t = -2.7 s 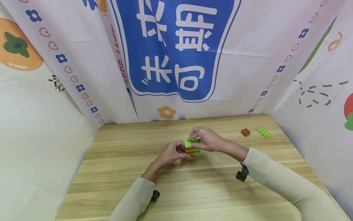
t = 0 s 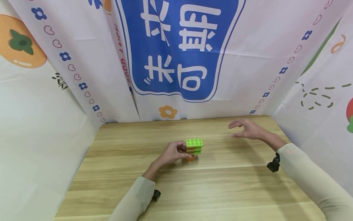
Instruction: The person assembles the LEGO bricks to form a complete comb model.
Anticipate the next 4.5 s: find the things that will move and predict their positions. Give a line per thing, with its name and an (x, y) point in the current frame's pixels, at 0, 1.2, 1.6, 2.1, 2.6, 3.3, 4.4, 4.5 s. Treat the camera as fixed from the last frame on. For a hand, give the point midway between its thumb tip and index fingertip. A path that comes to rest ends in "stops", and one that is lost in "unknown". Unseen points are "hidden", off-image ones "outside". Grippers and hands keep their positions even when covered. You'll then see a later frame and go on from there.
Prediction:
small orange LEGO brick: hidden (247, 133) (247, 133) (246, 135) (245, 136) (240, 136) (223, 135) (222, 135)
right hand: (226, 132) (239, 134) (240, 135) (240, 135) (239, 136) (234, 136) (216, 136) (215, 136)

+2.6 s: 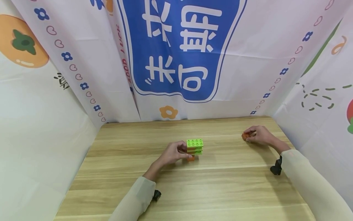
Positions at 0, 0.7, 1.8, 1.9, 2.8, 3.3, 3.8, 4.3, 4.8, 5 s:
small orange LEGO brick: (245, 136) (241, 136) (224, 135) (222, 135) (213, 136) (208, 137) (201, 139) (195, 139) (191, 139) (191, 139)
right hand: (240, 137) (234, 137) (217, 136) (216, 136) (206, 137) (201, 139) (194, 140) (188, 140) (184, 141) (184, 141)

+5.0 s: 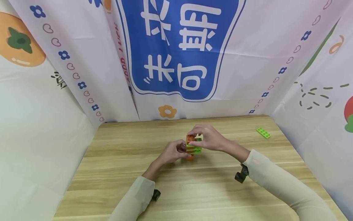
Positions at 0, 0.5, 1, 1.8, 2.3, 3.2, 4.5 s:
right hand: (183, 140) (184, 139) (184, 140) (184, 141) (184, 140) (197, 135) (222, 133)

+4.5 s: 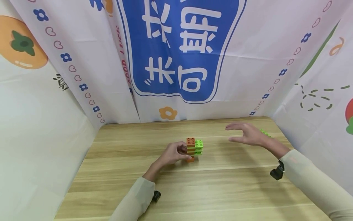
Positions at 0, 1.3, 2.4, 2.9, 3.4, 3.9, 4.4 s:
lime green LEGO plate: (265, 133) (265, 133) (263, 133) (261, 135) (259, 137) (257, 139) (255, 139)
right hand: (222, 135) (247, 131) (251, 134) (249, 136) (250, 137) (249, 139) (246, 138)

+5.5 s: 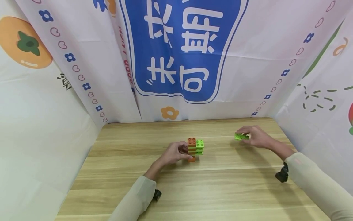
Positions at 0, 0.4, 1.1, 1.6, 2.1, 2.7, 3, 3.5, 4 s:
lime green LEGO plate: (242, 137) (236, 138) (222, 137) (214, 137) (207, 137) (199, 139) (197, 139) stops
right hand: (234, 137) (227, 138) (214, 138) (206, 138) (198, 138) (191, 140) (188, 141) stops

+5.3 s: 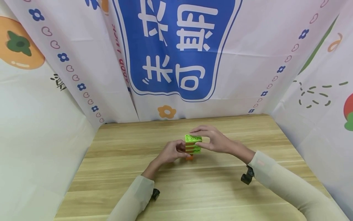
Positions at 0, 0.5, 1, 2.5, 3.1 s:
orange and green LEGO comb assembly: (191, 152) (191, 151) (190, 148) (188, 143) (188, 143)
lime green LEGO plate: (193, 145) (193, 143) (192, 136) (189, 127) (189, 129)
small orange LEGO brick: (189, 144) (189, 140) (188, 134) (185, 125) (185, 127)
lime green LEGO plate: (194, 138) (193, 135) (192, 128) (188, 122) (189, 124)
left hand: (184, 152) (184, 150) (184, 145) (180, 136) (181, 136)
right hand: (187, 140) (191, 139) (191, 134) (188, 127) (188, 129)

